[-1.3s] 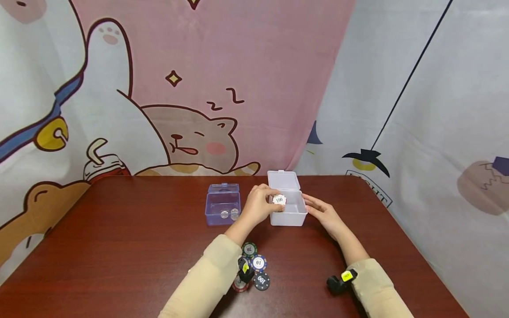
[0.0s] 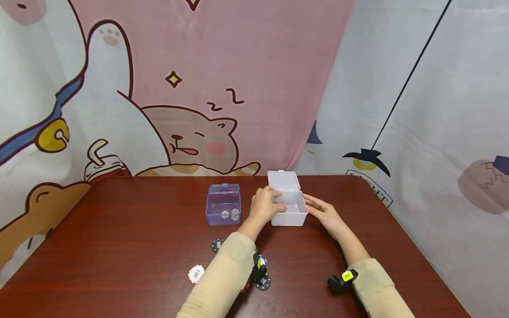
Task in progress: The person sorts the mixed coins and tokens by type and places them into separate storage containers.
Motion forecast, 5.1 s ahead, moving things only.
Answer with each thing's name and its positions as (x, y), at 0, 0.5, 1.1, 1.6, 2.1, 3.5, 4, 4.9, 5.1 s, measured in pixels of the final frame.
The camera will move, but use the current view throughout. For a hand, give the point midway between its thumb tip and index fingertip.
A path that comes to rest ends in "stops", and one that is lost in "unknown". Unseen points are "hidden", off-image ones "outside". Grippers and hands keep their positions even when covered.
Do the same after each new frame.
left hand: (291, 201) (286, 197) (282, 206) (272, 215) (254, 225) (228, 246) (227, 249) (232, 247) (236, 245)

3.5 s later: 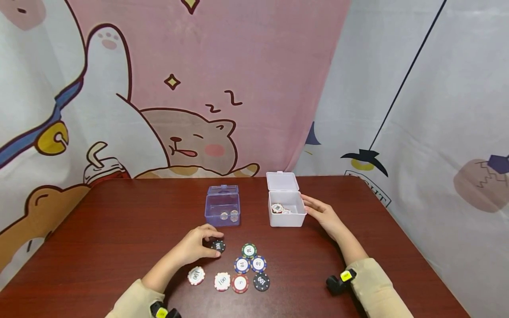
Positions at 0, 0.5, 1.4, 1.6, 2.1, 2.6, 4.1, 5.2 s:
black poker chip: (219, 246) (218, 246) (223, 245) (226, 244) (241, 241) (260, 238) (281, 201) hidden
left hand: (227, 246) (226, 250) (231, 248) (235, 246) (250, 243) (270, 240) (289, 202) (285, 201)

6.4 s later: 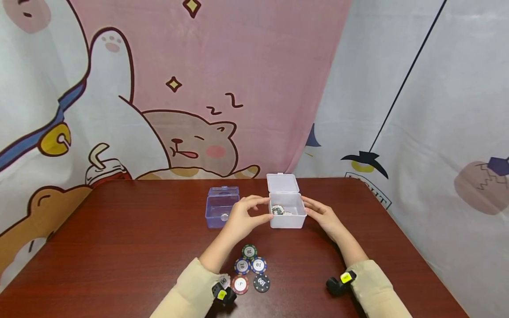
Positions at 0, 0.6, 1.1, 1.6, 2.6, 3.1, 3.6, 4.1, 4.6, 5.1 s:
blue and white poker chip: (258, 265) (258, 265) (258, 265) (258, 265) (258, 266) (258, 266) (258, 267) (259, 263) (264, 255) (271, 240)
left hand: (277, 209) (272, 226) (270, 246) (268, 259) (267, 269) (266, 270) (267, 272) (267, 267) (272, 257) (279, 243)

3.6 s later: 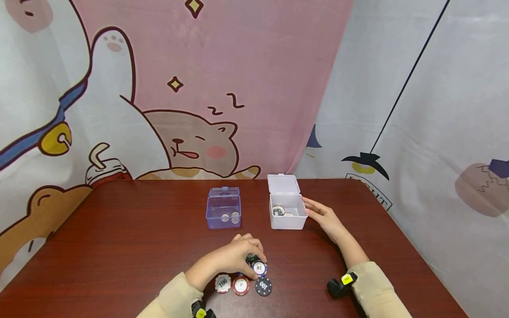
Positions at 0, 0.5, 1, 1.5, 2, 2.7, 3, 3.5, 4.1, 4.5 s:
blue and white poker chip: (259, 268) (260, 264) (264, 256) (272, 241) (276, 225) (279, 207) (280, 204) (283, 203) (281, 204) (284, 211)
left hand: (268, 273) (268, 268) (272, 258) (280, 244) (285, 227) (289, 208) (289, 206) stops

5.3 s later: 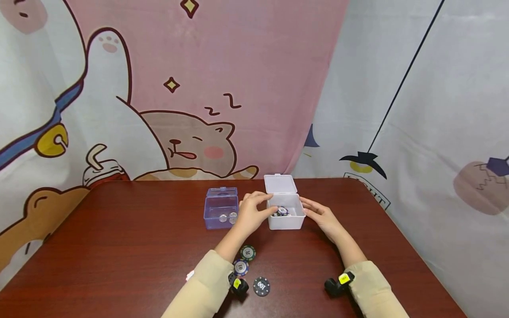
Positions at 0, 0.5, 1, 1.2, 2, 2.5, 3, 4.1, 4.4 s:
left hand: (281, 202) (279, 216) (277, 234) (277, 241) (275, 277) (272, 289) (271, 292) (269, 289) (269, 281)

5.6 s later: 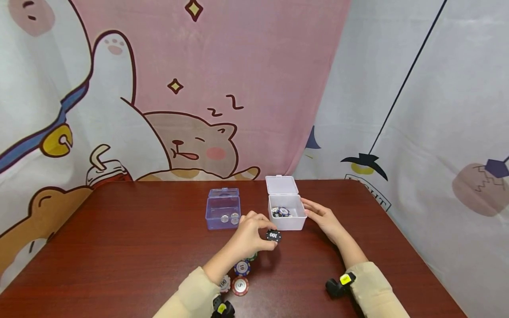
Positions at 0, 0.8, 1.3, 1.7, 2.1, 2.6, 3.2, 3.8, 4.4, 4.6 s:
black poker chip: (274, 236) (278, 209) (278, 204) (280, 203) (279, 205) (281, 213) stops
left hand: (282, 238) (287, 210) (287, 205) (288, 204) (288, 205) (289, 204) (288, 203) (283, 217) (276, 233) (273, 237)

